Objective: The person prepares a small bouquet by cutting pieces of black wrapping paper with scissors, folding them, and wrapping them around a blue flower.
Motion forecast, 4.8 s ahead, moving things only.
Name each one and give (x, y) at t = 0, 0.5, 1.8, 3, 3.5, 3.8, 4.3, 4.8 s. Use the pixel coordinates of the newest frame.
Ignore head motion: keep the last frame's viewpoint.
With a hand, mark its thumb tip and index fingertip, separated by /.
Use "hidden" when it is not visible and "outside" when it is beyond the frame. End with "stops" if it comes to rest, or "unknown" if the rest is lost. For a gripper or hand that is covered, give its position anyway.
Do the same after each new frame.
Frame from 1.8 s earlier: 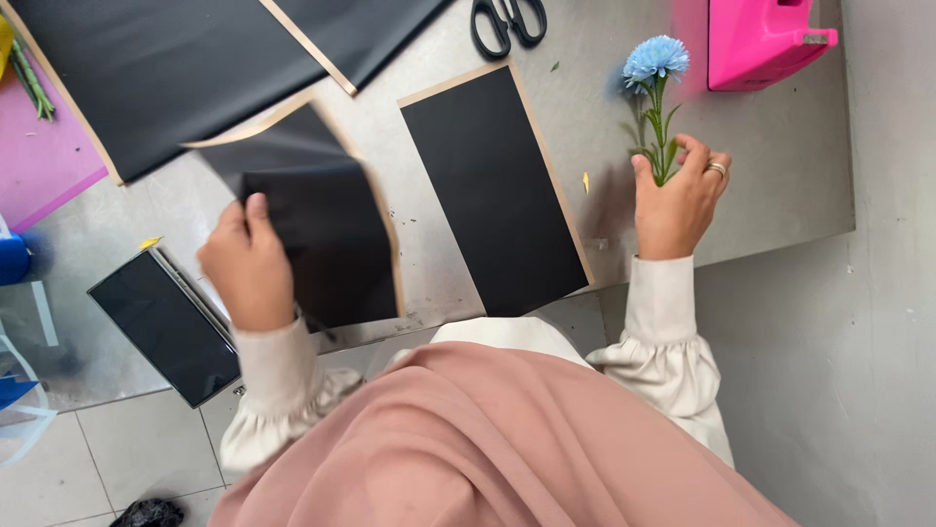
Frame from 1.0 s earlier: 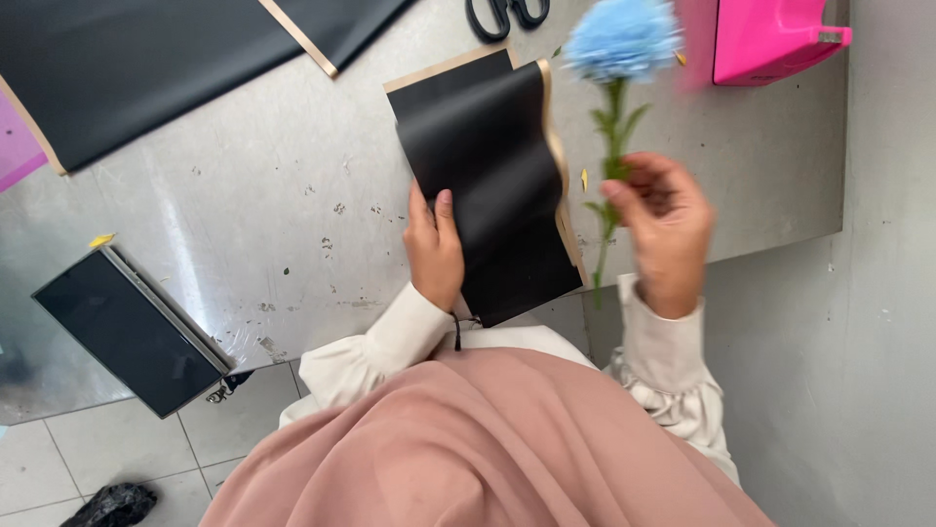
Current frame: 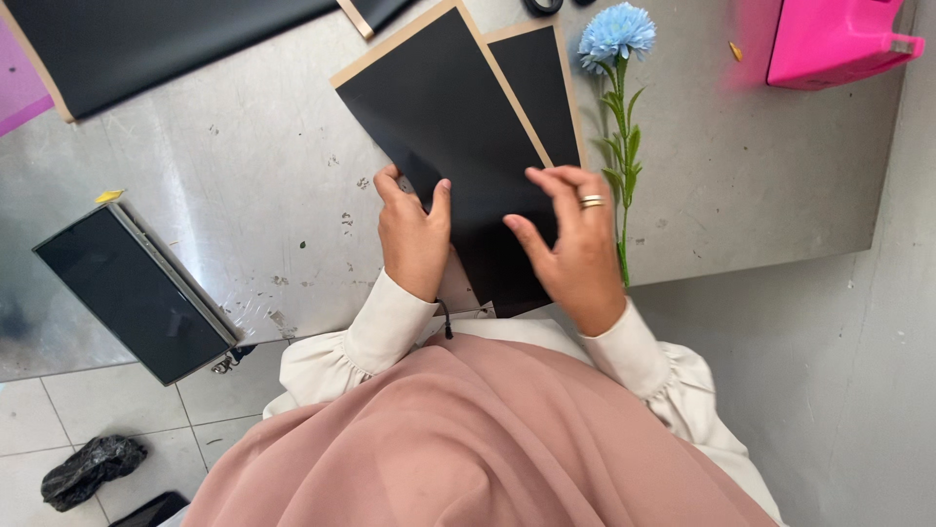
blue flower with green stem: (620, 95) (620, 95) (616, 84) (446, 111) (451, 114) (448, 116) (489, 149) (474, 144)
black wrapping paper with gold edge: (446, 139) (540, 92) (442, 163) (421, 138) (424, 141) (427, 143) (445, 56) (441, 61)
left hand: (440, 185)/(403, 173) (421, 198)/(416, 147) (471, 172)/(468, 177) (449, 169)/(463, 185) (465, 167)/(472, 185) (462, 167)/(470, 191) (489, 200)/(500, 210) (499, 200)/(504, 221)
right hand: (526, 193)/(562, 156) (541, 176)/(559, 180) (602, 153)/(638, 137) (461, 186)/(474, 164) (472, 184)/(480, 169) (471, 190)/(476, 168) (536, 192)/(553, 186) (520, 204)/(527, 199)

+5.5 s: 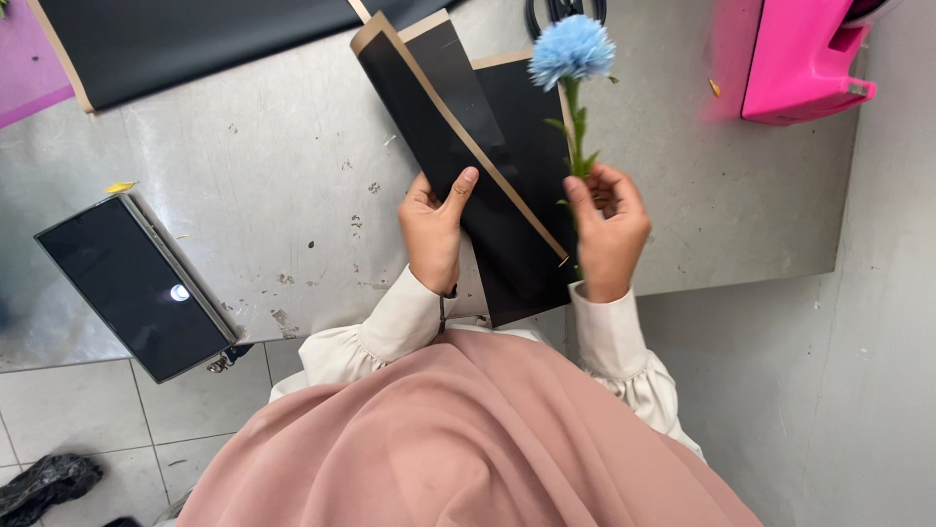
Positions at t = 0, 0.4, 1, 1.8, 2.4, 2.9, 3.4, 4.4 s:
blue flower with green stem: (572, 94) (485, 139) (476, 139) (466, 137) (466, 138) (464, 140) (464, 143) (549, 215)
black wrapping paper with gold edge: (465, 154) (455, 168) (449, 166) (460, 178) (465, 181) (468, 179) (469, 174) (552, 140)
left hand: (471, 164)/(460, 170) (479, 184)/(440, 166) (457, 182)/(439, 191) (469, 202)/(466, 205) (473, 192)/(470, 206) (473, 195)/(463, 210) (473, 195)/(466, 208) (503, 233)/(509, 200)
right hand: (561, 184)/(579, 172) (496, 211)/(514, 202) (476, 211)/(490, 207) (476, 213)/(477, 210) (487, 206)/(482, 202) (483, 203)/(492, 196) (479, 198)/(484, 190) (516, 219)/(519, 206)

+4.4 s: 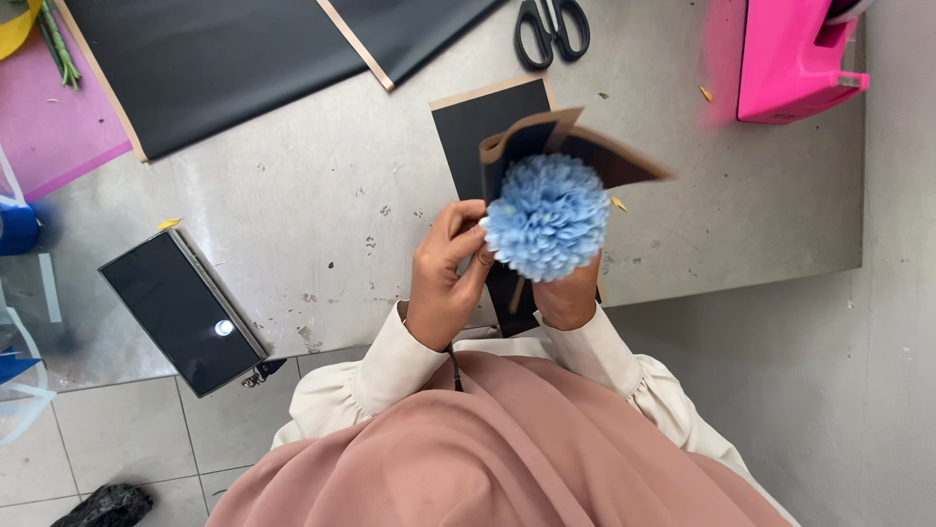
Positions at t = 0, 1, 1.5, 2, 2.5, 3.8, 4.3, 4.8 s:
blue flower with green stem: (544, 220) (511, 161) (445, 126) (482, 131) (682, 111) stops
black wrapping paper with gold edge: (541, 149) (544, 112) (467, 167) (432, 156) (421, 181) (425, 183) (412, 188) (421, 175)
left hand: (498, 238)/(501, 206) (494, 227)/(491, 238) (474, 204)/(483, 211) (441, 190)/(432, 177) (411, 188)/(400, 165) (373, 198)/(317, 168) (399, 223)/(398, 224) (403, 219)/(410, 234)
right hand: (517, 228)/(519, 215) (590, 147)/(575, 142) (509, 186)/(525, 135) (478, 203)/(504, 163) (527, 245)/(560, 200) (497, 247)/(513, 262) (386, 151)/(395, 133) (493, 191)/(527, 184)

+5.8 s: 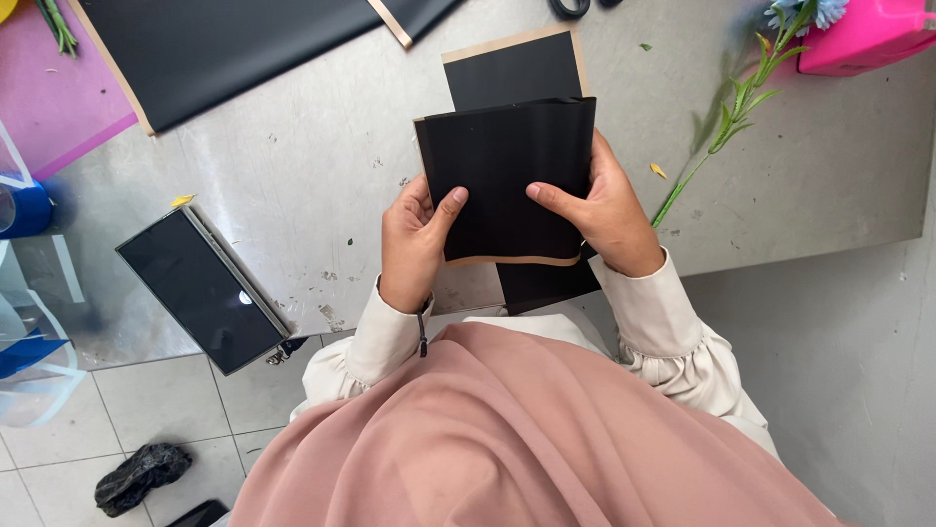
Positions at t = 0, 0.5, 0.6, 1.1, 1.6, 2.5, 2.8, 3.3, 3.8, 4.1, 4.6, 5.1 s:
black wrapping paper with gold edge: (506, 179) (453, 141) (451, 139) (463, 142) (464, 137) (468, 133) (471, 133) (494, 143) (485, 143) (471, 125) (483, 171) (505, 160)
small black wrapping paper piece: hidden hidden hidden hidden hidden hidden hidden hidden (471, 224) (488, 194) (406, 197) (406, 197)
black-handled scissors: (576, 7) (582, 24) (583, 27) (545, 192) (570, 235) (580, 259) (561, 202) (566, 8) (583, 32) stops
left hand: (458, 187)/(456, 179) (402, 158)/(399, 172) (399, 161)/(400, 166) (420, 156)/(415, 149) (518, 143)/(496, 94) (516, 142)/(495, 96) (519, 145)/(496, 96) (539, 181)/(535, 126) (512, 231)/(550, 211) (521, 229)/(530, 205) (527, 222)/(527, 214) (513, 208)/(498, 194)

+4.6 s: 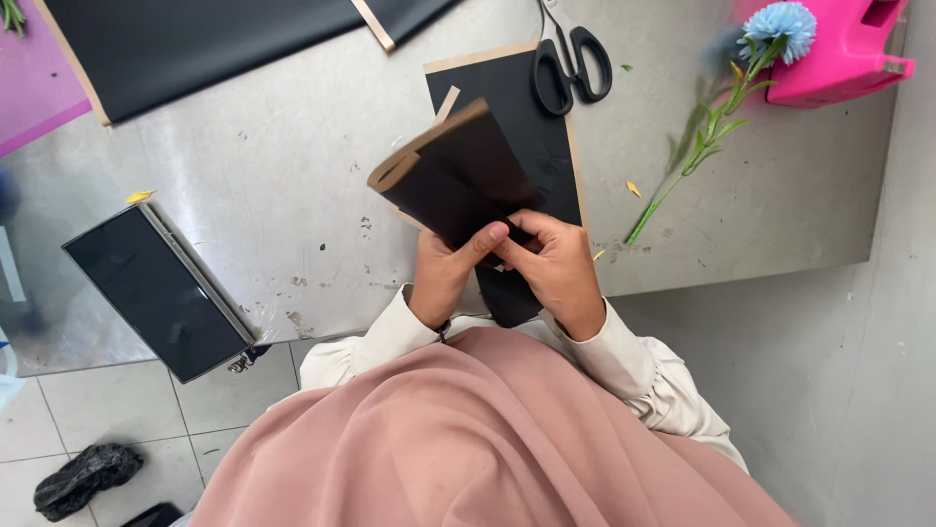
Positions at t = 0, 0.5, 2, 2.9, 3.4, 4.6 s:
blue flower with green stem: (746, 82) (746, 82) (503, 207) (450, 206) (475, 265) (446, 228)
black wrapping paper with gold edge: (456, 176) (480, 166) (412, 180) (392, 134) (421, 210) (399, 133)
left hand: (500, 229)/(500, 220) (486, 215)/(471, 200) (486, 240)/(475, 231) (504, 253)/(483, 232) (489, 246)/(473, 236) (451, 237)/(435, 235)
right hand: (487, 234)/(494, 242) (494, 221)/(504, 196) (520, 259)/(523, 256) (536, 250)/(545, 222) (524, 275)/(523, 267) (503, 261)/(523, 230)

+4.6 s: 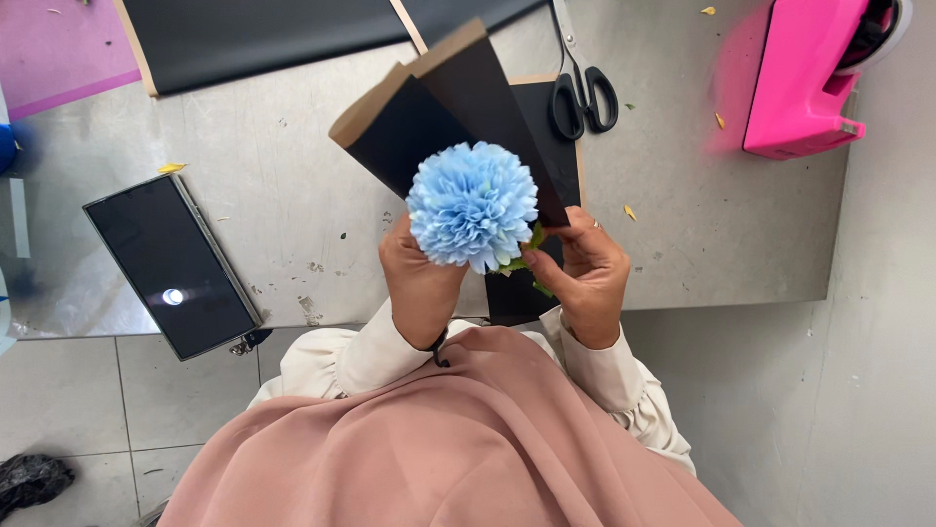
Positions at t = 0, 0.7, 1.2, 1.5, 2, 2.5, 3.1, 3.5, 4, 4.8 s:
blue flower with green stem: (475, 212) (514, 185) (510, 185) (516, 188) (510, 203) (542, 263) (611, 252) (545, 286) (549, 162) (532, 222)
black wrapping paper with gold edge: (439, 124) (456, 126) (451, 117) (447, 130) (442, 159) (482, 211) (542, 159) (515, 209) (519, 96) (533, 156)
left hand: (475, 225)/(459, 222) (483, 230)/(474, 227) (487, 232)/(469, 218) (501, 238)/(473, 214) (491, 240)/(472, 232) (504, 260)/(498, 237) (506, 258)/(519, 245) (503, 283)/(500, 287) (489, 214)/(498, 209) (446, 231)/(455, 223)
right hand: (520, 252)/(541, 225) (525, 237)/(547, 200) (529, 238)/(555, 212) (529, 234)/(549, 219) (533, 244)/(535, 243) (556, 217)/(545, 229) (566, 227)/(559, 230) (540, 215)/(535, 215) (507, 223)/(508, 219) (626, 171)/(620, 160)

